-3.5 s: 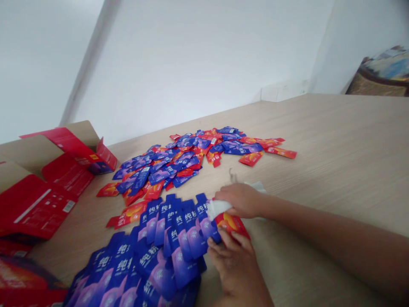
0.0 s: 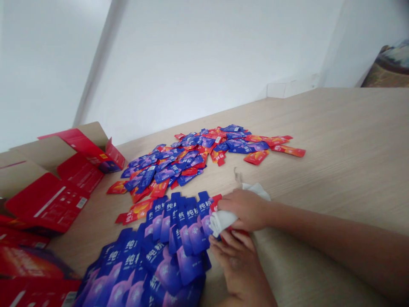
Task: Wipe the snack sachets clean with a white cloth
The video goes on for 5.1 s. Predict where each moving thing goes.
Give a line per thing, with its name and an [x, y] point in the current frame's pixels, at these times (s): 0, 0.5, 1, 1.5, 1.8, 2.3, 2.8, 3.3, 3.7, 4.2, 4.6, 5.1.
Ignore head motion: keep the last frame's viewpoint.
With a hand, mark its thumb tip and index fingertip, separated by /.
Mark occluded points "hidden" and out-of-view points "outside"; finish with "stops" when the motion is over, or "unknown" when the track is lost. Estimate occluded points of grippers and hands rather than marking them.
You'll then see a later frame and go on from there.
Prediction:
white cloth: [236, 209] [236, 210] [236, 205] [237, 203] [239, 193] [240, 193] [239, 196] [239, 195] [238, 195] [237, 201] [236, 211] [235, 210]
right hand: [230, 222]/[222, 211] [231, 220]/[223, 211] [231, 214]/[222, 207] [230, 214]/[223, 205] [231, 205]/[225, 197] [231, 205]/[227, 197] [231, 207]/[225, 200] [231, 207]/[225, 199] [230, 207]/[225, 199] [229, 213]/[222, 204] [229, 220]/[221, 211] [229, 221]/[221, 212]

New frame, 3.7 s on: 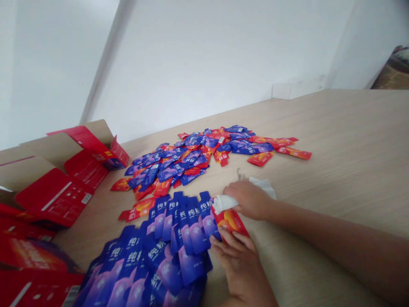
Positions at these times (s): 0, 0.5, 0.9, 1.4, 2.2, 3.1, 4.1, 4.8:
white cloth: [241, 196] [240, 202] [238, 212] [238, 212] [240, 198] [241, 199] [241, 202] [241, 199]
right hand: [232, 208]/[227, 199] [232, 214]/[225, 204] [231, 221]/[223, 212] [231, 222]/[224, 212] [233, 211]/[226, 202] [233, 212]/[226, 203] [232, 216]/[225, 206] [233, 213]/[225, 203]

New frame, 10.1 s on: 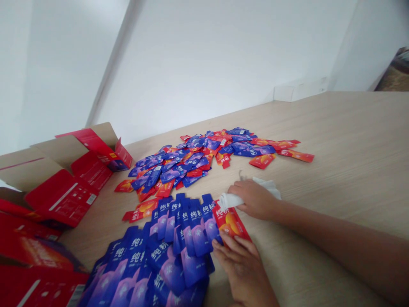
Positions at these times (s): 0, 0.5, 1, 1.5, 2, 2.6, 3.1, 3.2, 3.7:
white cloth: [245, 194] [245, 196] [245, 197] [242, 205] [243, 204] [243, 201] stops
right hand: [237, 206]/[231, 198] [236, 207]/[231, 199] [236, 210]/[230, 201] [235, 218]/[227, 209] [234, 217]/[228, 208] [235, 215]/[229, 206] stops

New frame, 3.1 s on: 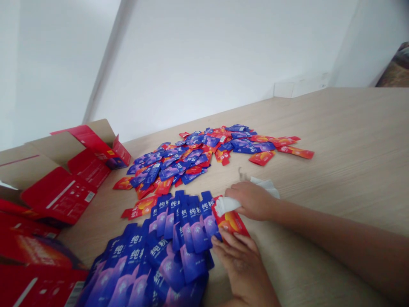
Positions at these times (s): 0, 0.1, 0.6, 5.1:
white cloth: [243, 197] [243, 195] [243, 196] [239, 209]
right hand: [234, 210]/[228, 201] [234, 207]/[230, 198] [234, 209]/[229, 201] [232, 187]/[222, 177]

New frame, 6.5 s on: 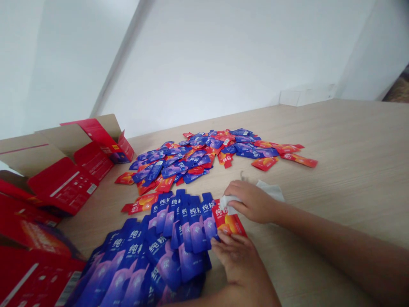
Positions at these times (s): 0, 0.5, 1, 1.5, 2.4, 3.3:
white cloth: [250, 197] [249, 199] [251, 199] [248, 203] stops
right hand: [230, 205]/[226, 201] [229, 212]/[224, 207] [228, 210]/[223, 203] [229, 222]/[227, 218] stops

